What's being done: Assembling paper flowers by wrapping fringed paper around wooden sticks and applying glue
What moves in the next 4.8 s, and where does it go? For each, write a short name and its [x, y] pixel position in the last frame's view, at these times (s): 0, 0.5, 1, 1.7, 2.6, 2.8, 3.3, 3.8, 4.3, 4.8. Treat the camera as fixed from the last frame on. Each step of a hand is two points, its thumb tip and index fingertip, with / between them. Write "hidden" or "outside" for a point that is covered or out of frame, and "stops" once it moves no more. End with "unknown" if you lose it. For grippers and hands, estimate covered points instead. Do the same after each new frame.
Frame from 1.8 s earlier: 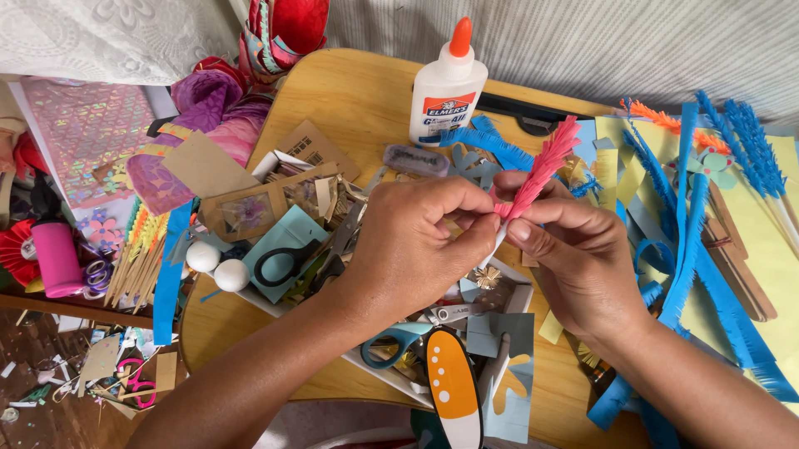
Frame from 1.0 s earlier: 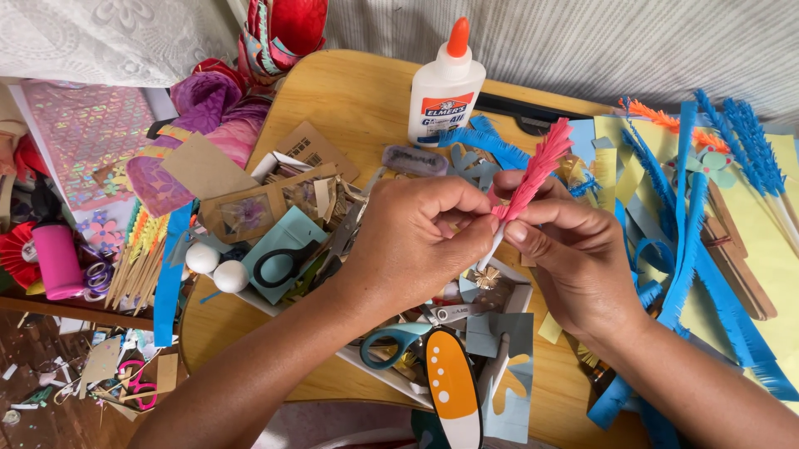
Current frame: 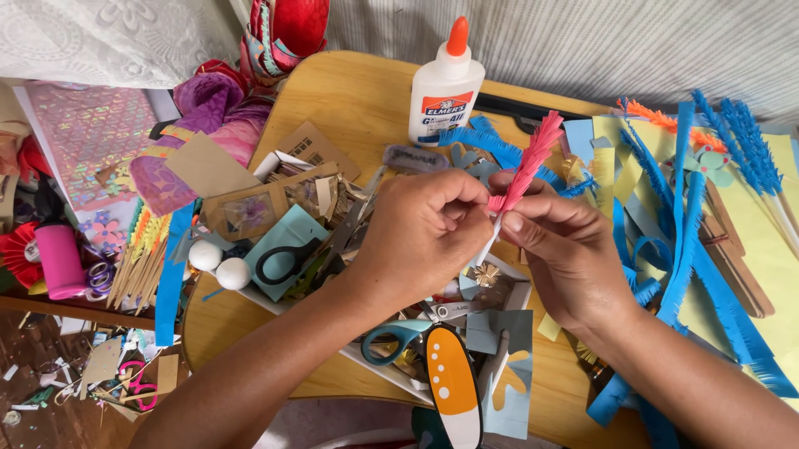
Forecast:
pink fringed paper flower on white stick: [519, 185] [518, 184] [513, 188] [512, 196] [527, 190] [531, 191] [531, 195] [530, 197] stops
right hand: [509, 221]/[502, 203] [506, 222]/[501, 206] [503, 230]/[498, 210] [507, 230]/[500, 213] [516, 223]/[509, 212] [513, 225]/[506, 212] [511, 231]/[511, 213] [507, 234]/[511, 216] [505, 236]/[509, 223] [506, 236]/[510, 222]

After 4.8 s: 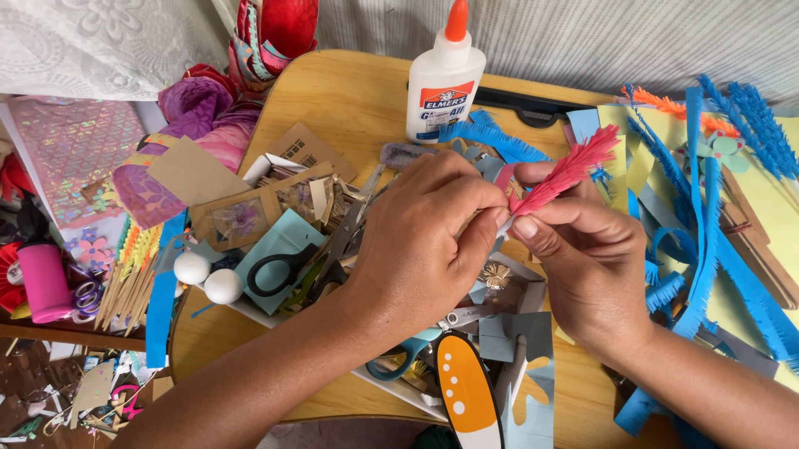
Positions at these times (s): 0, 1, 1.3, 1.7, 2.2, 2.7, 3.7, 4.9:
pink fringed paper flower on white stick: [548, 188] [549, 191] [548, 190] [548, 190] [548, 189] [549, 183] [549, 164] [543, 179]
left hand: [500, 204]/[493, 215] [495, 206]/[491, 213] [495, 204]/[492, 215] [489, 208]/[490, 216] [495, 204]/[494, 207] [488, 211]/[496, 211] [437, 165]/[439, 141] [500, 202]/[501, 223]
right hand: [519, 229]/[524, 213] [518, 231]/[524, 215] [519, 229]/[524, 216] [516, 229]/[523, 214] [516, 231]/[522, 214] [522, 228]/[523, 210] [539, 199]/[528, 192] [524, 220]/[514, 203]

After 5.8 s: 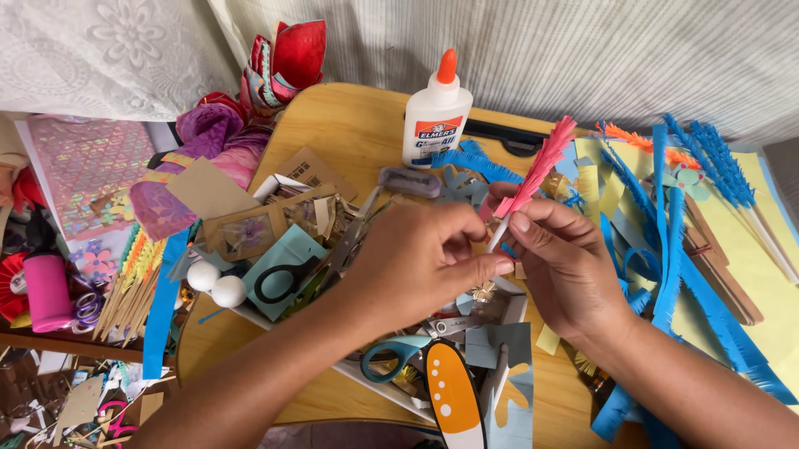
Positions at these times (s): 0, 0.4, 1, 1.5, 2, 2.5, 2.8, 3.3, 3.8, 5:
pink fringed paper flower on white stick: [526, 191] [535, 192] [537, 189] [534, 188] [528, 191] [525, 196] [519, 200] [525, 185] [528, 180] [506, 191]
Elmer's glue bottle with orange cap: [437, 120] [437, 120] [437, 120] [437, 120] [437, 120] [437, 120] [437, 120] [437, 116] [405, 55] [389, 110]
left hand: [511, 268]/[481, 254] [504, 258]/[473, 273] [503, 256]/[472, 271] [502, 254]/[474, 269] [500, 254]/[464, 268] [503, 226]/[485, 226] [494, 216]/[476, 228] [434, 161]/[410, 105] [425, 60]/[430, 62] [386, 124]/[375, 96]
right hand: [518, 222]/[513, 213] [522, 227]/[517, 217] [524, 227]/[510, 209] [521, 223]/[510, 212] [516, 224]/[508, 215] [514, 224]/[509, 219] [511, 224]/[496, 214] [511, 200]/[502, 203] [527, 195]/[509, 191] [506, 204]/[496, 208]

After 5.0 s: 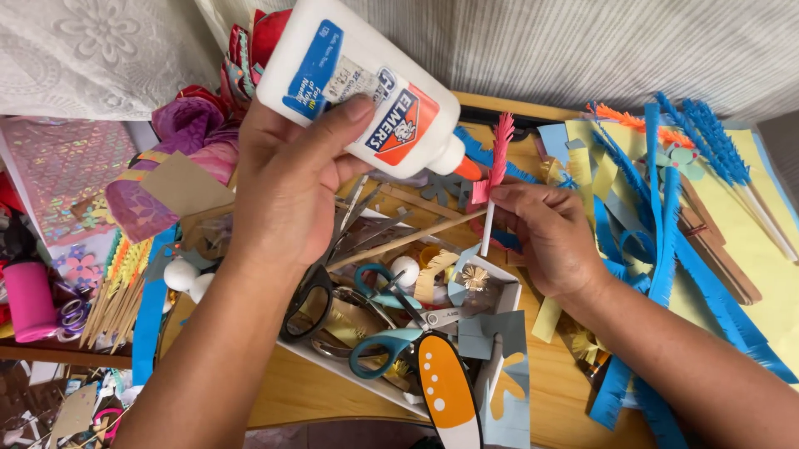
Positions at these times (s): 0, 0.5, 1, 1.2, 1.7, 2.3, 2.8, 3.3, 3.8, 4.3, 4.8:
pink fringed paper flower on white stick: [496, 180] [486, 190] [487, 190] [487, 190] [488, 192] [491, 190] [494, 185] [495, 184] [522, 165] [536, 164] [534, 171]
Elmer's glue bottle with orange cap: [362, 94] [398, 128] [395, 128] [392, 126] [393, 131] [382, 124] [367, 45] [355, 68] [352, 95] stops
left hand: [361, 110]/[348, 80] [414, 142]/[385, 101] [411, 139]/[383, 99] [412, 138]/[381, 98] [418, 147]/[389, 103] [403, 138]/[377, 101] [349, 70]/[341, 31] [362, 109]/[374, 91] [427, 130]/[428, 144] [508, 239]/[487, 240] [495, 246]/[475, 257]
right hand: [497, 193]/[486, 198] [487, 206]/[472, 205] [488, 206]/[474, 206] [490, 206]/[477, 206] [491, 204]/[475, 203] [495, 202]/[483, 203] [497, 199]/[489, 201] [498, 198]/[485, 202] [528, 180]/[521, 187] [526, 189]/[506, 185] [528, 203]/[505, 193]

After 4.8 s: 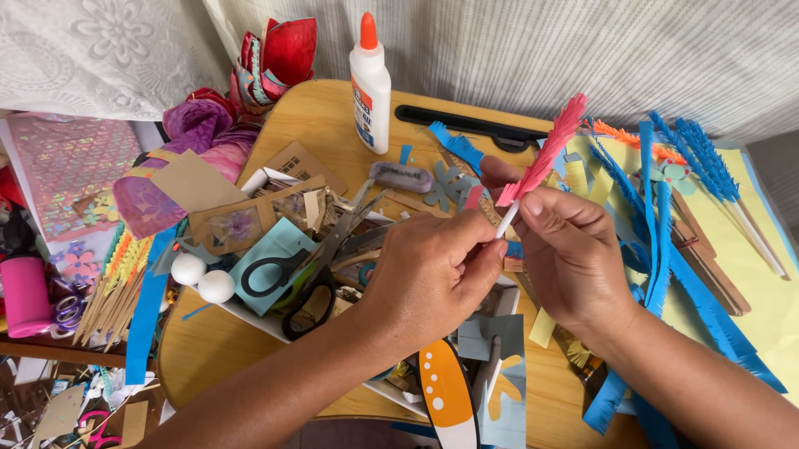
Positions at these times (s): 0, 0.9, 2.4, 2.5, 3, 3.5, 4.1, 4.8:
left hand: [498, 243]/[480, 253] [499, 246]/[490, 254] [502, 246]/[486, 267] [504, 248]/[489, 269] [506, 248]/[496, 271] [511, 254]/[501, 253] [508, 252]/[503, 265] [509, 255]/[505, 270]
right hand: [531, 204]/[509, 193] [526, 209]/[498, 198] [525, 215]/[500, 209] [525, 214]/[500, 209] [528, 214]/[502, 211] [524, 205]/[501, 207] [523, 213]/[504, 215] [523, 216]/[501, 219]

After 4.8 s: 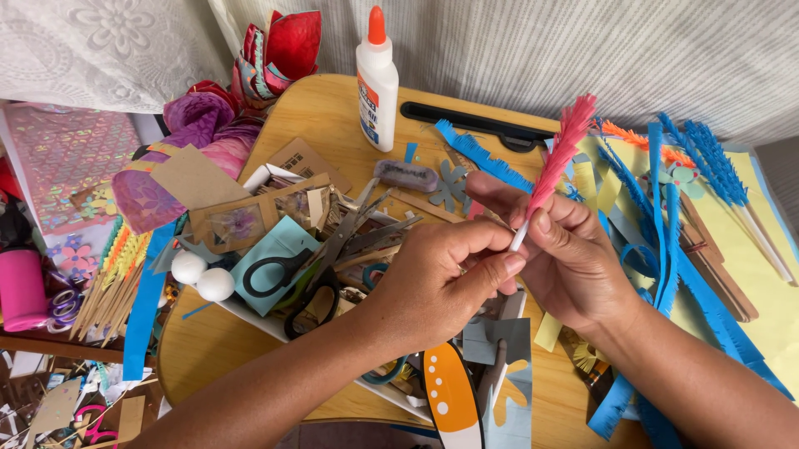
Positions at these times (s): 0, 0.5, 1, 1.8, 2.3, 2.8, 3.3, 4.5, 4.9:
pink fringed paper flower on white stick: [548, 178] [547, 183] [538, 181] [539, 185] [518, 171] [526, 169] [535, 177] [545, 188] [532, 175]
left hand: [519, 258]/[514, 274] [519, 260]/[520, 274] [516, 259]/[518, 243] [513, 262]/[510, 252] [499, 244]/[508, 236] [497, 242]/[481, 237] [504, 251]/[483, 247] [506, 253]/[499, 258] [493, 241]/[513, 241]
right hand: [533, 218]/[511, 221] [534, 224]/[514, 230] [523, 220]/[503, 205] [519, 224]/[507, 224] [518, 227]/[505, 193] [537, 199]/[527, 208] [530, 215]/[532, 182] [528, 225]/[524, 173] [533, 215]/[524, 165]

